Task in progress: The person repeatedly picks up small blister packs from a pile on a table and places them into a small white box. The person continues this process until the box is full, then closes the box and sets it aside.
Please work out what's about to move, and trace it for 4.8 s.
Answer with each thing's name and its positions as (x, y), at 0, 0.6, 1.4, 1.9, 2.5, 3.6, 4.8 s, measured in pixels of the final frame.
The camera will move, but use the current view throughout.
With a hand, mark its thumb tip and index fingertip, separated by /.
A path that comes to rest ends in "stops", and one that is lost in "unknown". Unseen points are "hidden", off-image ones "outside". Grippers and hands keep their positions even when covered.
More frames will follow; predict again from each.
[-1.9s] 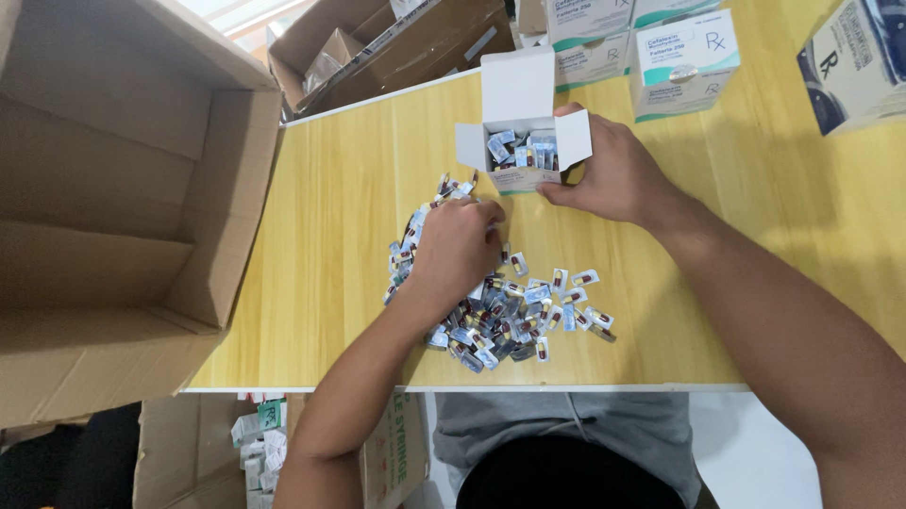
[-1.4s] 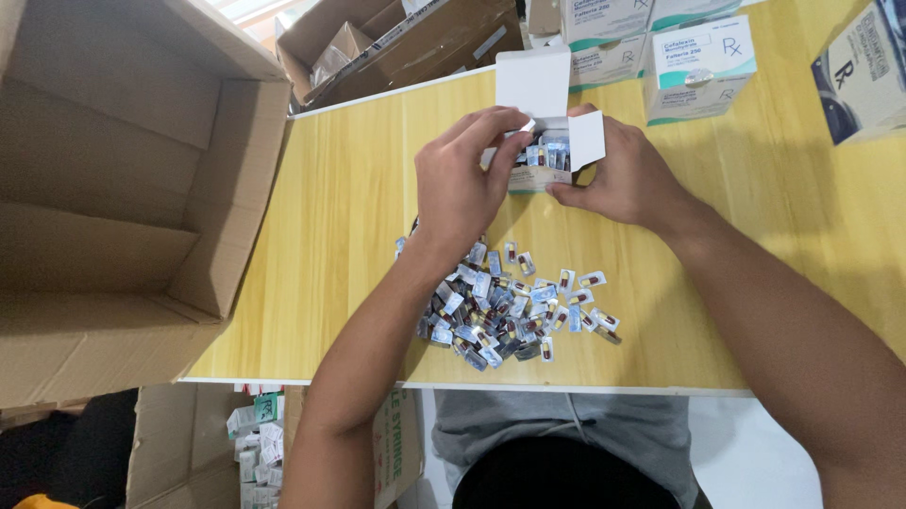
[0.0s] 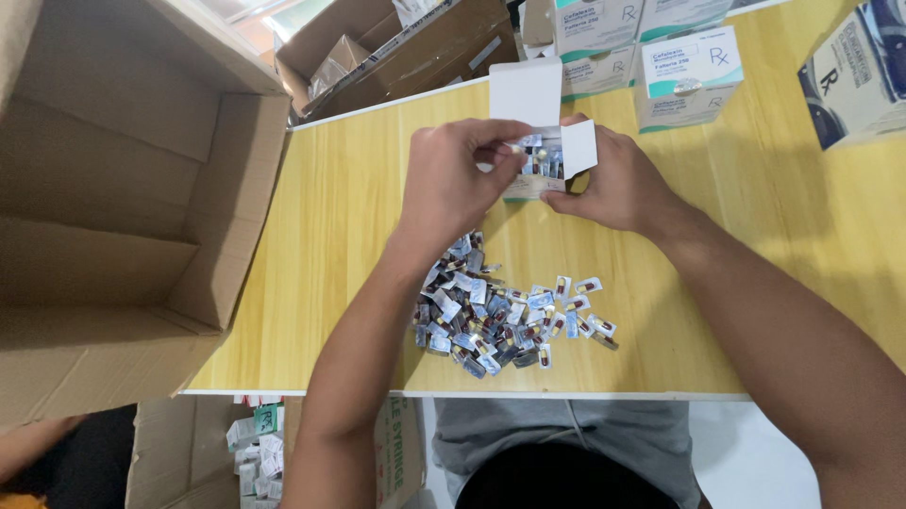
capsule blister pack: hidden (541, 295) (544, 262) (536, 252) (539, 249) hidden (529, 150)
left hand: (520, 151)/(522, 123) (554, 311)/(558, 271) (534, 273)/(546, 250) (537, 259)/(542, 242) (543, 258)/(545, 247) (556, 242)/(547, 221) (523, 161)/(522, 149)

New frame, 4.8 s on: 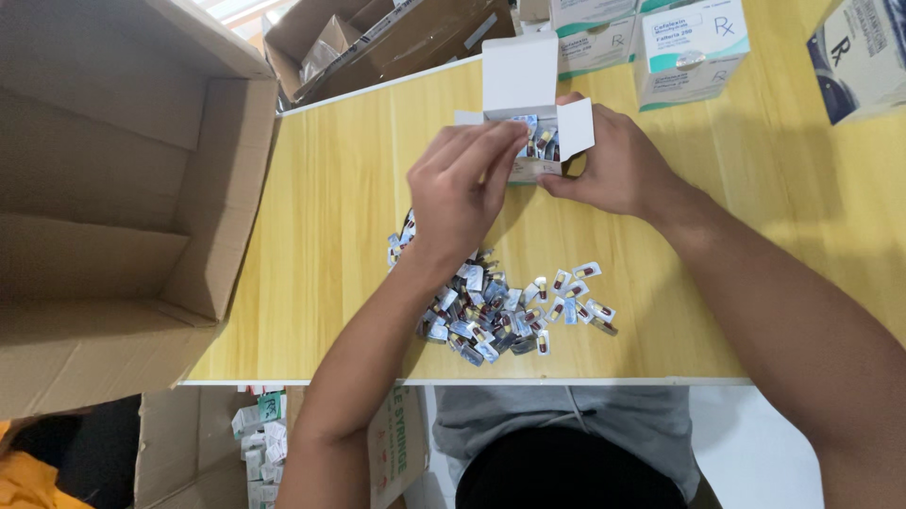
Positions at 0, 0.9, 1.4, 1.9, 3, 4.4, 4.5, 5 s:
small white medicine box: (531, 141) (520, 142) (511, 137) (510, 138) (512, 130) (482, 132) (491, 132) (478, 140)
pile of capsule blister packs: (481, 291) (442, 261) (449, 265) (456, 261) (450, 258) (401, 261) stops
left hand: (519, 139)/(518, 127) (544, 275)/(552, 246) (427, 368)/(342, 269) (493, 314)/(389, 242) (404, 200)/(397, 168) (457, 146)/(463, 145) (460, 149)/(465, 146) (453, 162)/(446, 114)
right hand: (543, 182)/(552, 116) (539, 183)/(546, 118) (532, 176)/(543, 115) (530, 177)/(540, 118) (532, 167)/(539, 103) (533, 184)/(533, 86) (535, 159)/(538, 78) (535, 173)/(531, 77)

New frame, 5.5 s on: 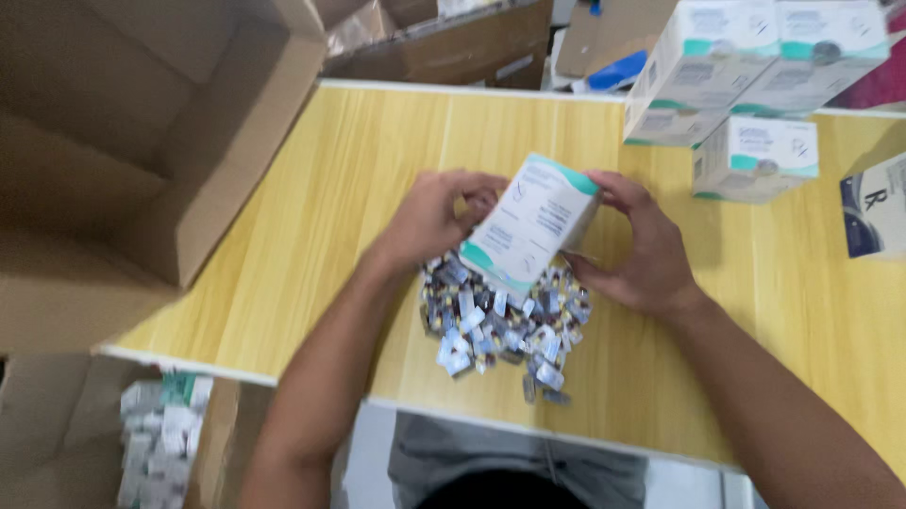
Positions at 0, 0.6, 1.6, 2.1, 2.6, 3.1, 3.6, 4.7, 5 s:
small white medicine box: (531, 226) (519, 255) (579, 175) (623, 158) (624, 159) (624, 159) (624, 159) (438, 142) (448, 138)
pile of capsule blister packs: (504, 314) (504, 314) (504, 314) (504, 314) (510, 283) (526, 276) (542, 283) (521, 275) (521, 275)
left hand: (489, 217)/(513, 185) (473, 242)/(499, 206) (514, 208)/(523, 153) (495, 175)/(490, 154) (463, 361)/(475, 208) (505, 366)/(497, 213) (524, 360)/(521, 209) (468, 167)/(421, 128) (477, 172)/(437, 134)
right hand: (567, 258)/(595, 177) (559, 281)/(589, 205) (615, 200)/(637, 147) (609, 206)/(635, 171) (580, 367)/(641, 229) (545, 360)/(604, 230) (566, 368)/(590, 214) (519, 197)/(523, 161) (542, 266)/(507, 228)

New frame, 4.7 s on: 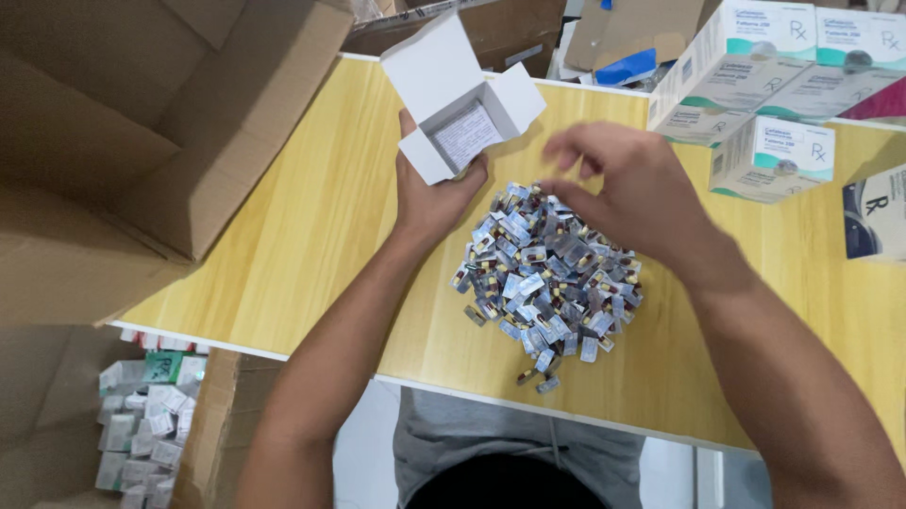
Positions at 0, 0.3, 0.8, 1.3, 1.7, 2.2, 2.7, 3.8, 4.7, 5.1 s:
small white medicine box: (464, 127) (473, 123) (489, 133) (498, 144) (501, 137) (496, 129) (515, 138) (488, 139) stops
small bunch of blister packs: hidden hidden (565, 174) (576, 128) (568, 89) (575, 71) (562, 84) (510, 124) (505, 127) (505, 130)
left hand: (487, 156)/(441, 113) (495, 162)/(457, 121) (503, 173)/(464, 125) (507, 181)/(470, 118) (507, 182)/(466, 131) (499, 183)/(462, 132) (499, 150)/(431, 104) (509, 160)/(481, 102) (493, 150)/(490, 118) (491, 153)/(497, 122)
right hand: (544, 188)/(550, 152) (556, 259)/(521, 220) (566, 194)/(549, 180) (578, 136)/(564, 113) (566, 91)/(560, 70) (573, 73)/(571, 48) (558, 83)/(555, 66) (510, 127)/(503, 103) (513, 142)/(495, 115) (522, 124)/(508, 111)

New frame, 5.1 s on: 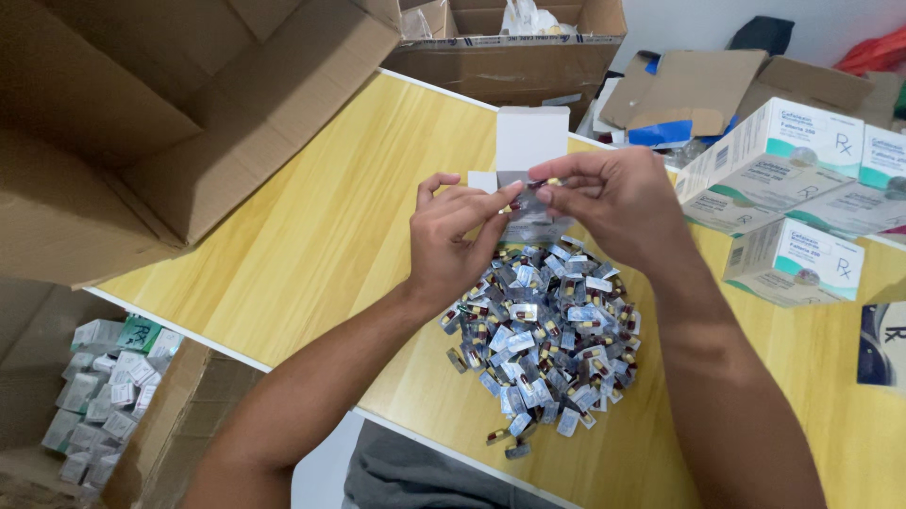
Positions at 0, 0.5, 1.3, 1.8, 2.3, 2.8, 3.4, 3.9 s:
small bunch of blister packs: (525, 194) (516, 189) (514, 198) (513, 198) (490, 189) (484, 182) (491, 181) (482, 173)
capsule blister pack: hidden hidden hidden (530, 199) (529, 206) (545, 189) (538, 182) (521, 216)
left hand: (507, 213)/(518, 186) (505, 204)/(509, 178) (514, 214)/(513, 186) (501, 208)/(505, 182) (491, 192)/(491, 168) (484, 188)/(484, 168) (492, 189)/(490, 165) (488, 186)/(479, 158)
right hand: (544, 192)/(533, 175) (534, 199)/(526, 178) (525, 204)/(517, 182) (520, 213)/(516, 190) (525, 219)/(525, 201) (536, 196)/(544, 181) (537, 195)/(552, 170) (552, 170)/(565, 147)

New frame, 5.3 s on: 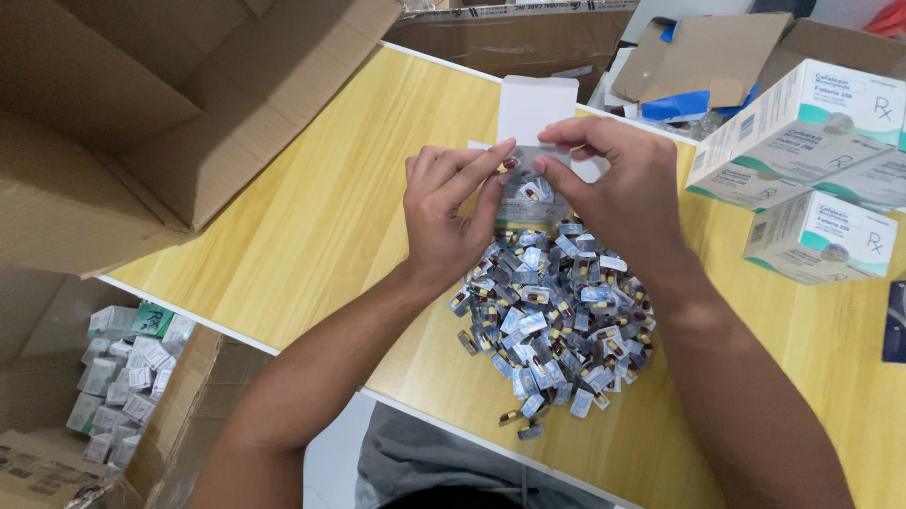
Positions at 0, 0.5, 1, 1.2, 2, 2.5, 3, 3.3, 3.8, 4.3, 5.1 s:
small white medicine box: (535, 178) (535, 178) (535, 178) (535, 178) (532, 172) (534, 168) (536, 175) (521, 165) stops
small bunch of blister packs: (510, 164) (516, 178) (491, 169) (496, 170) (505, 177) (510, 178) (502, 170) (488, 156) (506, 166) (511, 169) (519, 173)
capsule blister pack: hidden hidden hidden (518, 267) (560, 177) (564, 169) (566, 164) (566, 155) (543, 152) (527, 181) hidden
left hand: (501, 176)/(511, 139) (518, 190)/(520, 150) (485, 171)/(489, 163) (488, 176)/(492, 165) (500, 181)/(502, 169) (497, 183)/(503, 169) (498, 176)/(496, 166) (492, 167)/(485, 156) (504, 177)/(507, 155) (509, 197)/(513, 165) (489, 184)/(496, 145)
right hand: (536, 161)/(548, 129) (532, 172)/(533, 155) (517, 284)/(530, 257) (518, 288)/(520, 269) (565, 178)/(570, 162) (570, 171)/(576, 160) (569, 168)/(574, 163) (578, 151)/(580, 147) (546, 153)/(553, 137) (536, 180)/(540, 164) (541, 255)/(532, 247)

